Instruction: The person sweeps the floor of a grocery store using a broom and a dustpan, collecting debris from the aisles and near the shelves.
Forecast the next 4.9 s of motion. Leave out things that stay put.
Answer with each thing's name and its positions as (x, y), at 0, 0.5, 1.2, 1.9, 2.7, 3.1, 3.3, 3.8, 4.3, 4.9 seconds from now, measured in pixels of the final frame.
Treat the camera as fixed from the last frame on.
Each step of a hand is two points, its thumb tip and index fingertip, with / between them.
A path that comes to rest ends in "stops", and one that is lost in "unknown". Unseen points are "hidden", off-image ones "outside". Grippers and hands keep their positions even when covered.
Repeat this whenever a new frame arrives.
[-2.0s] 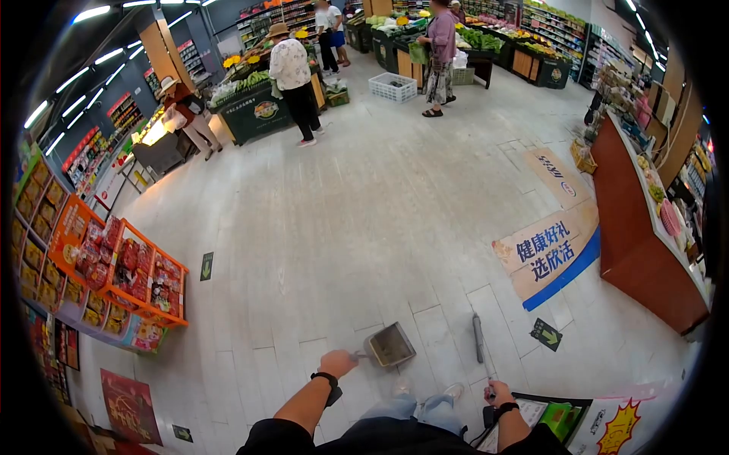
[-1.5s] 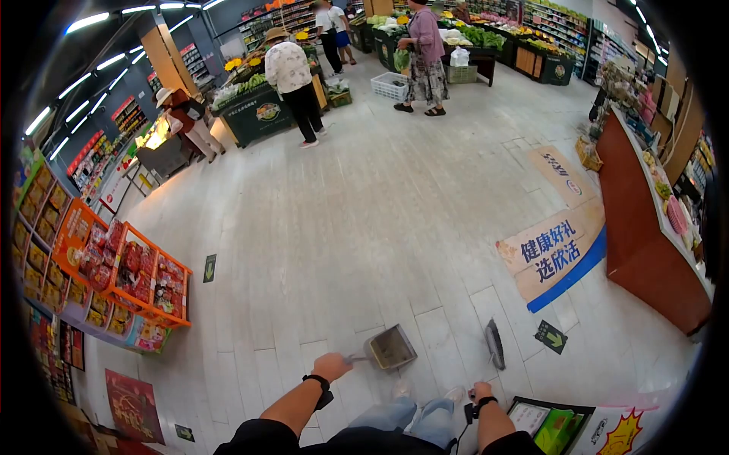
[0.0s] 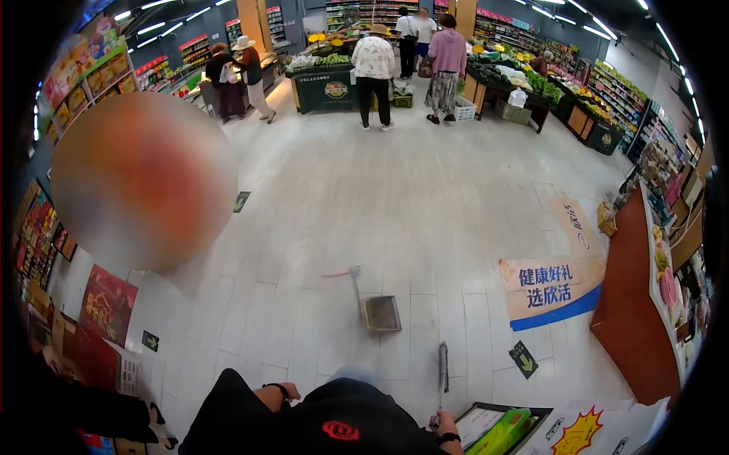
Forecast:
gray long-handled dustpan: (380, 314) (380, 314) (380, 314) (410, 285) (397, 253) (393, 252) (390, 250) (388, 248) (377, 245) (386, 251)
gray broom: (443, 369) (429, 370) (440, 336) (470, 324) (460, 266) (422, 274) (420, 279) (429, 285) (396, 259) (396, 258)
left hand: (301, 395)/(293, 396) (320, 345)/(320, 342) (301, 309)/(298, 297) (371, 278)/(371, 273) (367, 254)/(369, 251) (364, 249)/(366, 248) (364, 246)/(367, 246) (367, 241)/(368, 241) (353, 243)/(356, 243) (356, 247)/(358, 245)
right hand: (439, 408)/(437, 411) (429, 405)/(428, 407) (422, 377)/(420, 381) (426, 340)/(429, 344) (440, 302)/(438, 305) (424, 325)/(425, 329) (426, 339)/(429, 341) (412, 317)/(410, 321) (412, 307)/(410, 310) (400, 302)/(397, 304)

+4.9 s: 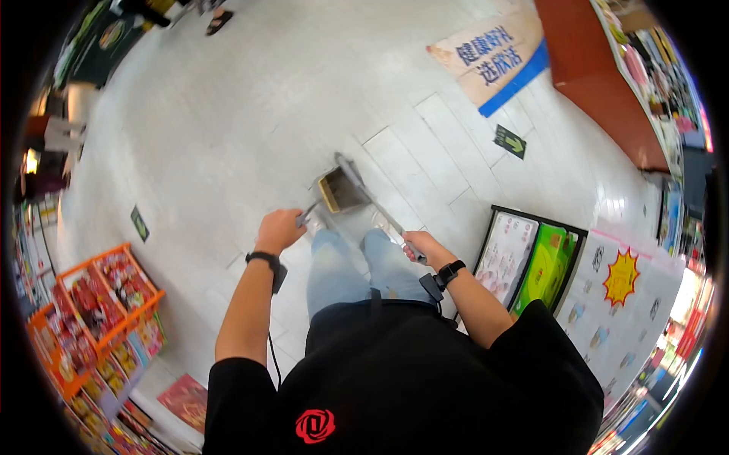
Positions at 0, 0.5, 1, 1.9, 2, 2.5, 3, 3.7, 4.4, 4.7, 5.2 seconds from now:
gray long-handled dustpan: (341, 190) (377, 189) (389, 173) (316, 212) (302, 226) (256, 289) (241, 311) (228, 306) (215, 281) (225, 294) (240, 289)
gray broom: (352, 174) (472, 156) (500, 130) (476, 147) (469, 151) (393, 205) (296, 239) (277, 163) (225, 144) (254, 184) (339, 169)
left hand: (304, 224)/(301, 214) (313, 230)/(310, 216) (320, 260)/(310, 249) (266, 309)/(264, 310) (257, 317)/(258, 319) (242, 349)/(242, 349) (245, 379)/(245, 377) (224, 380)/(225, 381) (221, 384)/(218, 380) (227, 388)/(223, 384) (226, 372)/(223, 369)
right hand: (406, 232)/(405, 237) (480, 217)/(478, 219) (477, 171)/(475, 175) (463, 210)/(464, 211) (451, 218)/(456, 216) (408, 265)/(411, 264) (365, 273)/(369, 279) (342, 219)/(344, 212) (277, 187)/(282, 189) (345, 204)/(341, 195) (414, 244)/(416, 238)

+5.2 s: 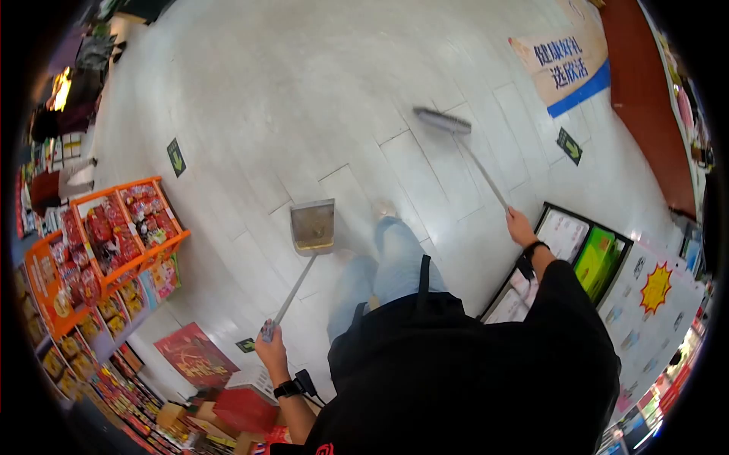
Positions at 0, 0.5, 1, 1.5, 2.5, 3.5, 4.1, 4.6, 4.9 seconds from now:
gray long-handled dustpan: (312, 227) (326, 209) (341, 218) (382, 228) (360, 239) (348, 249) (347, 239) (347, 215) (343, 215)
gray broom: (444, 122) (425, 181) (477, 205) (442, 225) (387, 226) (387, 235) (376, 227) (432, 167) (377, 182)
left hand: (276, 325)/(271, 321) (264, 303)/(259, 296) (286, 269)/(284, 257) (336, 226)/(334, 218) (323, 237)/(324, 231) (306, 240)/(310, 232) (308, 240)/(310, 233) (312, 225)/(308, 220) (313, 229)/(310, 219)
right hand: (507, 211)/(506, 206) (471, 265)/(472, 260) (470, 280)/(468, 277) (412, 291)/(412, 294) (406, 305)/(401, 307) (401, 313)/(397, 316) (406, 310)/(402, 312) (421, 230)/(419, 234) (399, 262)/(403, 262)

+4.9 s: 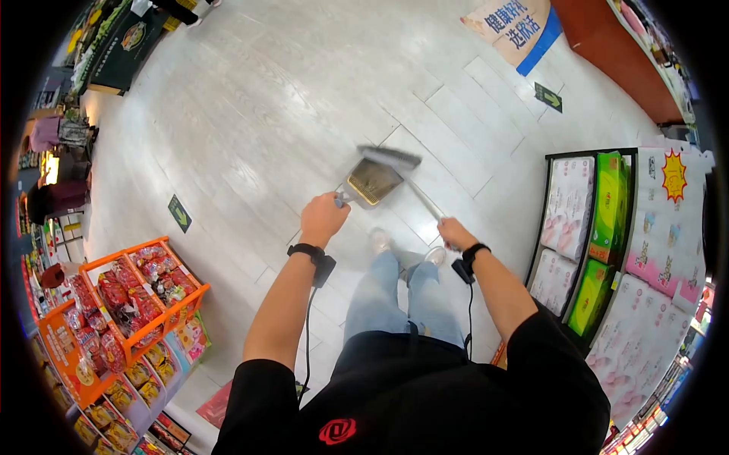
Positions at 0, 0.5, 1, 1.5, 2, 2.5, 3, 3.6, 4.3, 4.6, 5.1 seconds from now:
gray long-handled dustpan: (371, 182) (362, 185) (342, 205) (348, 254) (365, 310) (375, 263) (351, 164) (383, 50) outside outside outside
gray broom: (391, 159) (407, 150) (368, 189) (452, 218) (509, 258) (521, 261) (495, 190) (504, 121) (488, 13) outside outside
left hand: (344, 203)/(339, 197) (343, 206)/(338, 201) (338, 218)/(331, 214) (320, 298)/(312, 282) (334, 353)/(337, 356) (331, 338)/(334, 344) (306, 266)/(307, 265) (286, 60)/(287, 61) unknown
right hand: (437, 231)/(440, 231) (454, 238)/(451, 241) (447, 258)/(448, 264) (495, 294)/(497, 293) (506, 338)/(508, 333) (512, 342)/(512, 338) (505, 284)/(505, 279) (466, 202)/(465, 201) (469, 65)/(470, 72) (471, 4)/(474, 9) outside

